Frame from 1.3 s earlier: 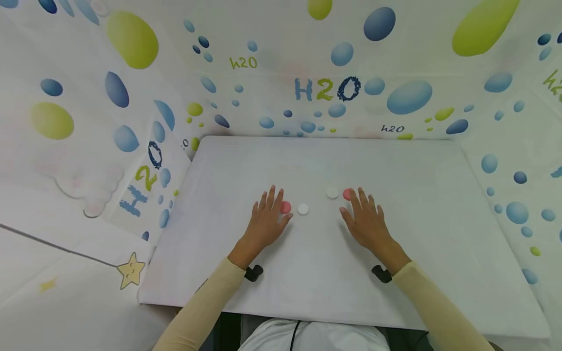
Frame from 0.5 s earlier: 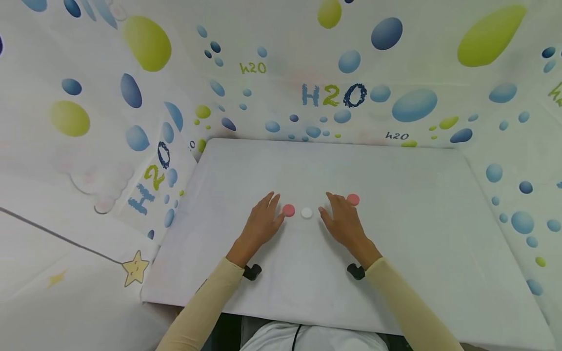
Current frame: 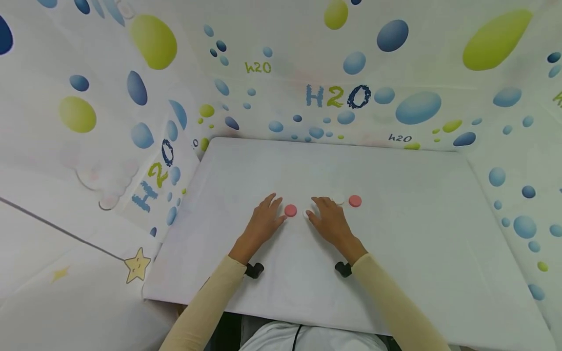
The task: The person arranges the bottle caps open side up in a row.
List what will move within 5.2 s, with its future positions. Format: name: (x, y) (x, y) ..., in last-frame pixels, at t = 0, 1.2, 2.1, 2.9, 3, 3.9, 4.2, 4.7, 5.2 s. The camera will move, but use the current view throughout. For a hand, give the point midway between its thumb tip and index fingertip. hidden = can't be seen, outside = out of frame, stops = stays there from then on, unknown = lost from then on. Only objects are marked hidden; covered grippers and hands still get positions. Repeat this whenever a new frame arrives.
right hand: (303, 206) (285, 211) stops

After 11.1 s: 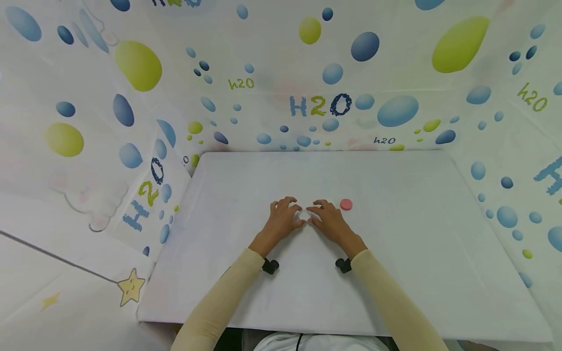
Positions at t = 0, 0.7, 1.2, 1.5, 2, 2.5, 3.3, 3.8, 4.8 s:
left hand: (296, 215) (296, 216) (295, 218) (301, 214) (315, 206) stops
right hand: (301, 214) (301, 216) (301, 216) (309, 210) (324, 203) (327, 204) (325, 206) stops

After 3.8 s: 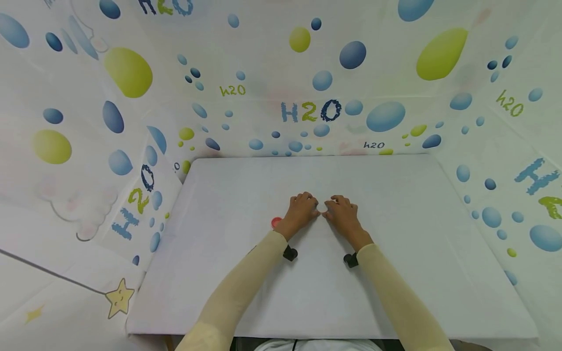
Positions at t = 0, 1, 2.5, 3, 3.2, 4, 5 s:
off-white bottle cap: (321, 207) (320, 209) (318, 210) (316, 213) (316, 214) (317, 217) (317, 219)
left hand: (312, 208) (310, 210) (309, 213) (309, 214) stops

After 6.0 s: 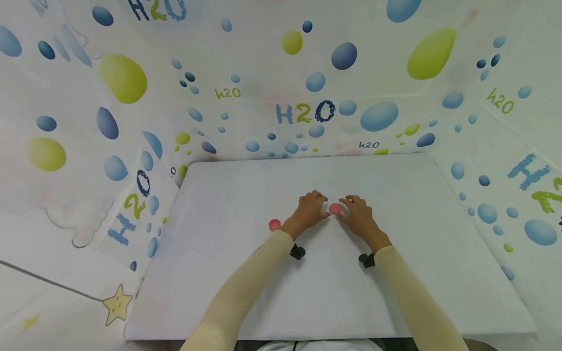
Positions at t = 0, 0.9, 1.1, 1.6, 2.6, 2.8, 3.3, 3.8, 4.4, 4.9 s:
left hand: (322, 207) (326, 207) (326, 207) (327, 207) (324, 210) (325, 209) (329, 207) (330, 208) (328, 213) (329, 218)

